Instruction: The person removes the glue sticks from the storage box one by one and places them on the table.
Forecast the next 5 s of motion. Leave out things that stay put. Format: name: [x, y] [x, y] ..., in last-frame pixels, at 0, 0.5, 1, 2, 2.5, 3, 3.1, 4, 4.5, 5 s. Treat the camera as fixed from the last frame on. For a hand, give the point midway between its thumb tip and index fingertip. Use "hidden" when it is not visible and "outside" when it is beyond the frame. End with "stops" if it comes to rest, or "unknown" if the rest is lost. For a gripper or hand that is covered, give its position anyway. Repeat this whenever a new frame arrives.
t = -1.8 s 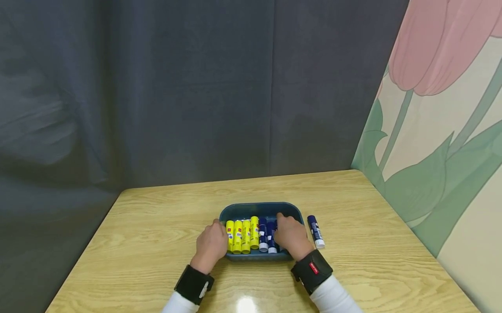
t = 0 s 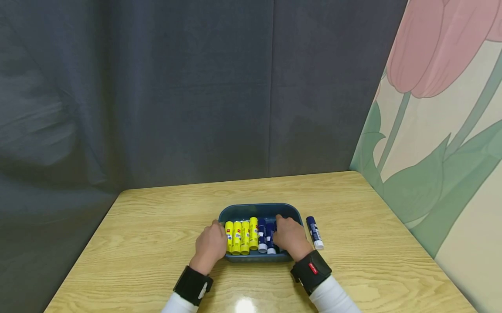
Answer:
blue glue stick: [277, 237] [277, 237] [277, 237] [278, 236] [277, 236] [278, 235] [279, 234] [284, 228] [292, 221] [303, 218]
right hand: [282, 226] [281, 226] [282, 226] [281, 226] [282, 226] [283, 224] [283, 224] [286, 215] [295, 208] [305, 205]

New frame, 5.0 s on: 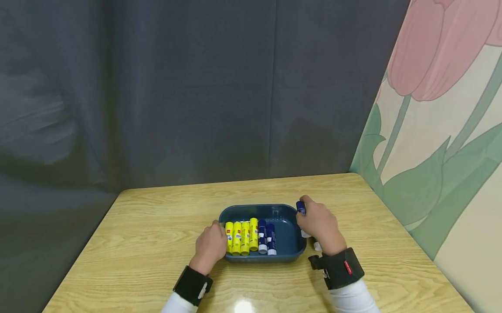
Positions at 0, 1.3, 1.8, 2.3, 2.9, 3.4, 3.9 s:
blue glue stick: [303, 219] [323, 227] [324, 230] stops
right hand: [306, 206] [324, 216] stops

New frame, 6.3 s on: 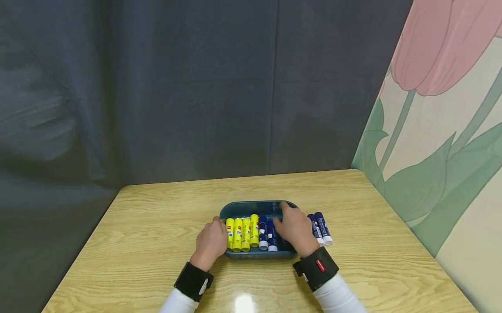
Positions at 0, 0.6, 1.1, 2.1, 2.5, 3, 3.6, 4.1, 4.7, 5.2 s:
right hand: [283, 212] [276, 221] [276, 224] stops

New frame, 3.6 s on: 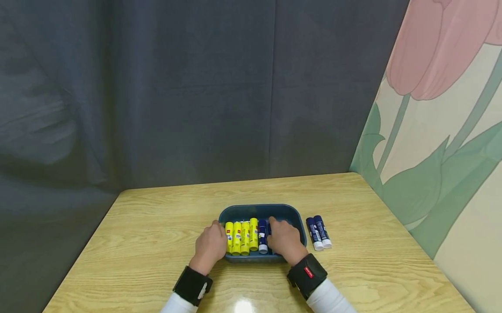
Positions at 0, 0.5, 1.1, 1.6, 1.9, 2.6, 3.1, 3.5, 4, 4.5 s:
blue glue stick: [271, 238] [272, 238] [272, 238] [272, 238] [272, 239] [275, 237] [277, 236] [280, 234] [290, 230] hidden
right hand: [274, 228] [274, 228] [275, 228] [275, 228] [276, 229] [278, 227] [278, 227] [282, 224] [290, 218] unknown

